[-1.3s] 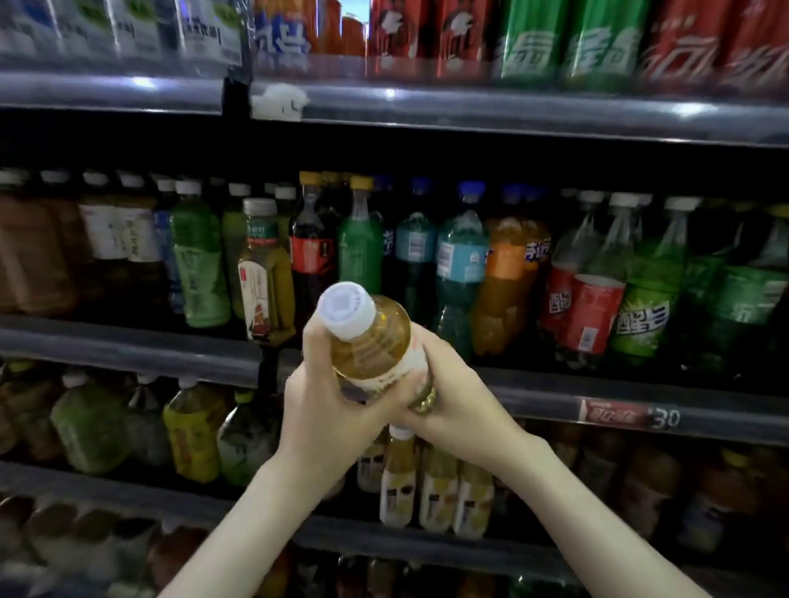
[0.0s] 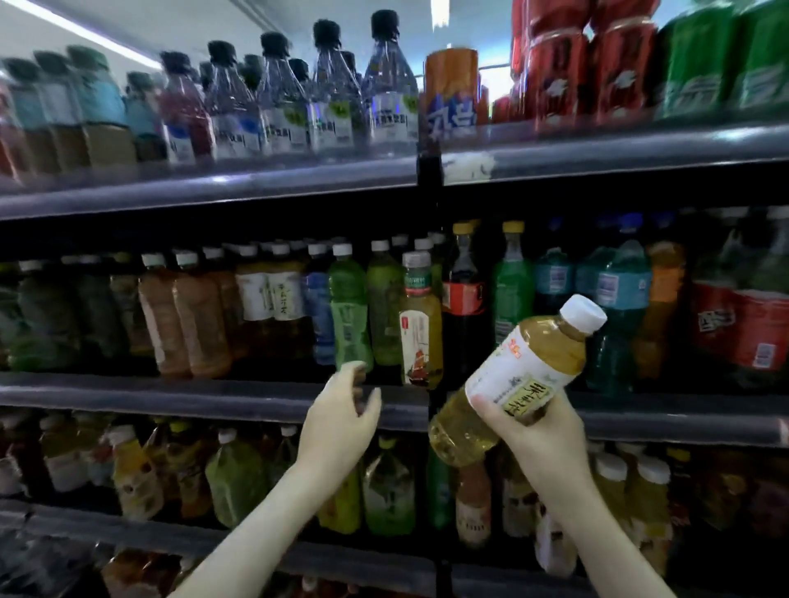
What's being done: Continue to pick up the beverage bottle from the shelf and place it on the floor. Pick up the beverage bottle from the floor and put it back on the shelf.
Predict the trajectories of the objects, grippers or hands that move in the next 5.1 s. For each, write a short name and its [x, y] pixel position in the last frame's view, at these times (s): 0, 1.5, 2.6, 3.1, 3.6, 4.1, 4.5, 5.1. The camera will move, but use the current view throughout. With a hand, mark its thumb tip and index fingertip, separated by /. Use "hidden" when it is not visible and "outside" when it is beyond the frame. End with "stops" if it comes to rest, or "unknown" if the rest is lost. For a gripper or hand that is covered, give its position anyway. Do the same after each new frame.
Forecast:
jasmine tea bottle with white cap and white label: [515, 382] [440, 532] outside outside outside hidden hidden hidden
square yellow tea bottle with green neck band: [419, 323] [334, 521] outside outside outside outside outside outside
left hand: [380, 387]/[370, 361] [371, 552]/[316, 494] outside outside outside outside outside outside
right hand: [472, 403]/[500, 371] [407, 579]/[424, 546] outside outside outside outside outside outside

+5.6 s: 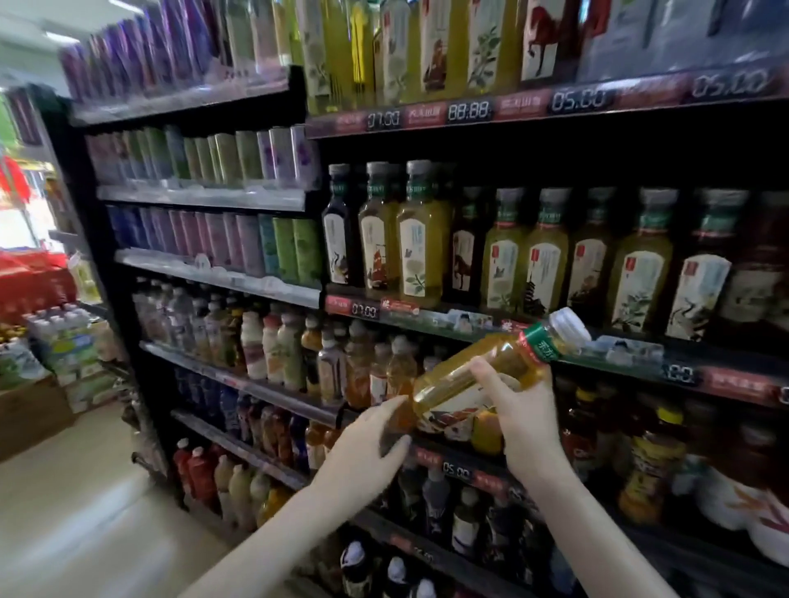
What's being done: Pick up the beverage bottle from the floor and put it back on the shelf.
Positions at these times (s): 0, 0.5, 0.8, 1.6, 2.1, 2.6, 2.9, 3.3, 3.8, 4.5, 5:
square yellow tea bottle with green neck band: [483, 372] [530, 294] [601, 281] [587, 270] [604, 274] [593, 263] stops
small tea bottle with white cap and white-green label: hidden [517, 418] [517, 418] [517, 418] [517, 418] [517, 418] [517, 418] [517, 418] [517, 418] [512, 437] [519, 421]
brown drink bottle with red label and yellow cap: hidden hidden [538, 396] [538, 396] [538, 396] [538, 396] [538, 396] [538, 396] [538, 396] [538, 396] [549, 410]
left hand: [410, 433]/[410, 389] [435, 309]/[444, 276] [491, 282]/[495, 241] [528, 291]/[498, 225] [523, 302]/[502, 240] [530, 293]/[494, 233] [521, 294]/[504, 238] [477, 373]/[483, 331] [429, 438]/[443, 402] [451, 442]/[462, 417] [464, 442]/[471, 413]
right hand: [470, 363]/[495, 349] [495, 295]/[525, 281] [559, 277]/[624, 264] [542, 285]/[628, 240] [554, 291]/[637, 260] [553, 285]/[628, 239] [555, 282]/[617, 221] [529, 361]/[537, 335] [517, 413]/[523, 374] [516, 436]/[521, 409] [544, 410]/[554, 374]

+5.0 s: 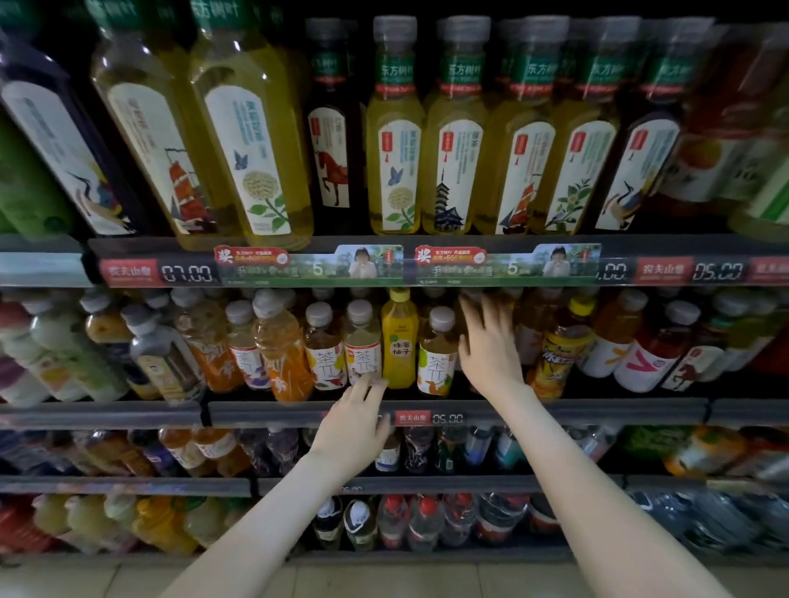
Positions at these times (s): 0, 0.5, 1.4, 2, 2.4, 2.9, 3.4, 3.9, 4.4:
brown drink bottle with red label and yellow cap: [495, 353] [507, 366] outside outside outside outside outside outside outside
left hand: [391, 407]/[388, 366] [453, 403]/[446, 363] outside outside outside outside outside outside outside
right hand: [464, 335]/[469, 292] [507, 381]/[491, 344] outside outside outside outside outside outside outside

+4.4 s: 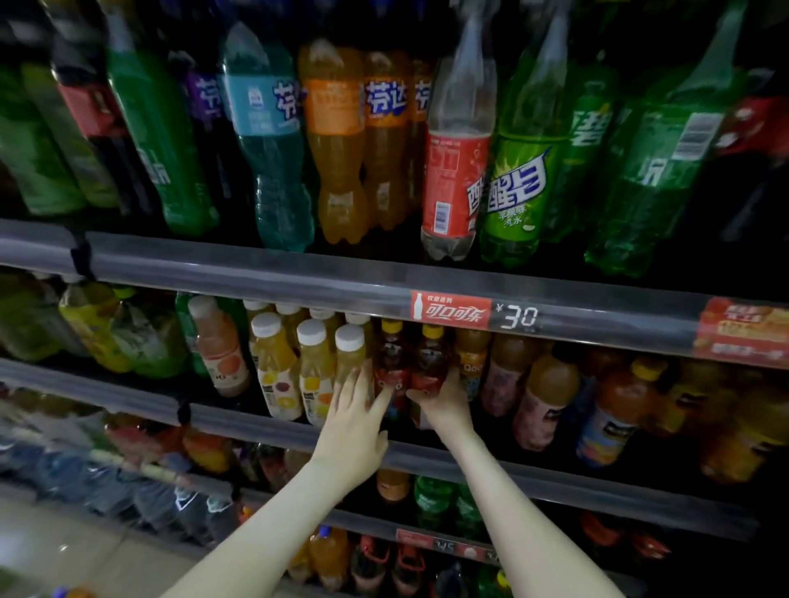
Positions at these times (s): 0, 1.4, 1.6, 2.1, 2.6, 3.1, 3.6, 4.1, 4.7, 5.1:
green soda bottle with yellow cap: [158, 129] [158, 129] [158, 129] [159, 81] [119, 138] [217, 259] [107, 445] outside [14, 427] [89, 516]
pink juice bottle with white cap: [219, 348] [219, 348] [219, 348] [219, 348] [219, 348] [219, 348] [219, 348] [219, 348] [193, 364] [174, 475]
left hand: [377, 452]/[386, 391] [296, 223]/[211, 112] [270, 207]/[214, 104] [188, 114]/[67, 5] [152, 150]/[27, 73] [239, 308]/[50, 156] [144, 445]/[60, 371] outside [28, 430]/[19, 379] [100, 532]/[94, 487]
right hand: [405, 389]/[438, 362] [327, 251]/[346, 198] [298, 228]/[324, 168] [263, 208]/[289, 137] [211, 214]/[213, 119] [189, 348]/[199, 242] [99, 526]/[133, 404] [141, 393]/[194, 336] [157, 344]/[187, 330] [137, 469]/[169, 452]

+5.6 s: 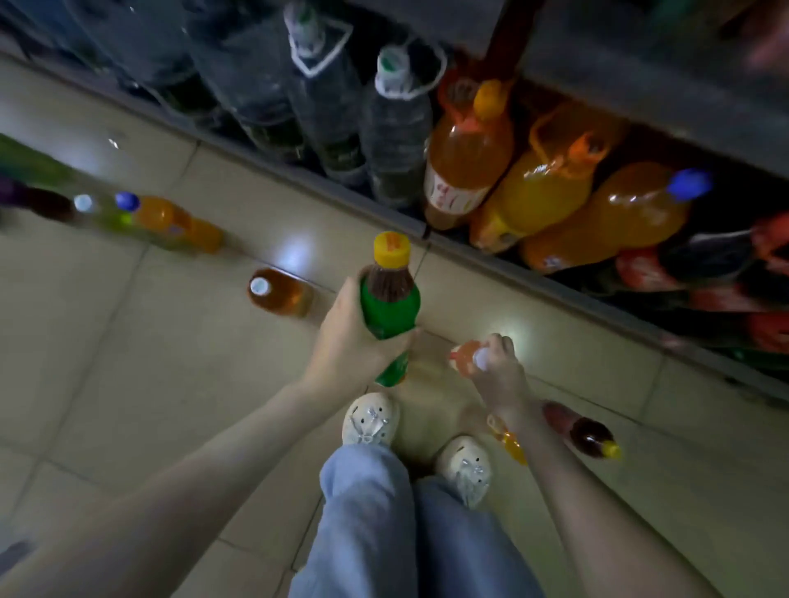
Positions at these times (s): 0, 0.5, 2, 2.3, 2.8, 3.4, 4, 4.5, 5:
green soda bottle with yellow cap: [390, 308] [463, 341] hidden hidden hidden hidden hidden hidden hidden
left hand: [417, 333]/[386, 278] [491, 390]/[453, 284] unknown
right hand: [461, 353]/[479, 347] [483, 365]/[501, 307] unknown

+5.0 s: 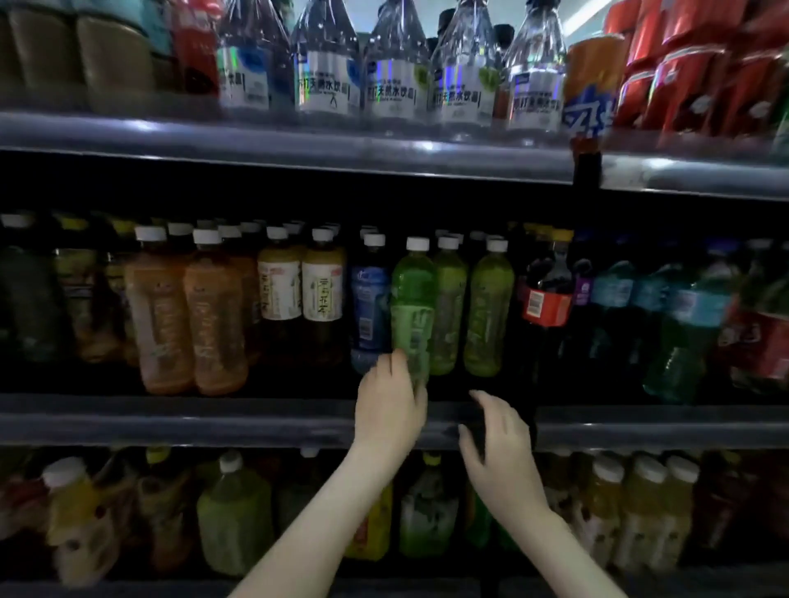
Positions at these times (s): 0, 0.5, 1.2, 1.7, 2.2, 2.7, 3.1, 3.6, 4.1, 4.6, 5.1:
large green tea bottle with green cap: [428, 508] [428, 508] [432, 547] outside outside outside stops
large yellow-label bottle with white cap: [374, 524] [374, 524] [374, 524] [374, 524] [374, 524] [374, 524] [374, 524] [371, 499] [360, 538] outside outside
left hand: [422, 381]/[403, 352] [396, 548]/[398, 492] outside/[409, 543] outside outside outside outside [361, 511]/[349, 455] [355, 573]/[351, 516] outside outside
right hand: [460, 426]/[468, 392] [439, 514]/[463, 459] [439, 541]/[445, 540] outside outside outside outside [351, 484]/[372, 445] [347, 545]/[361, 530] outside outside

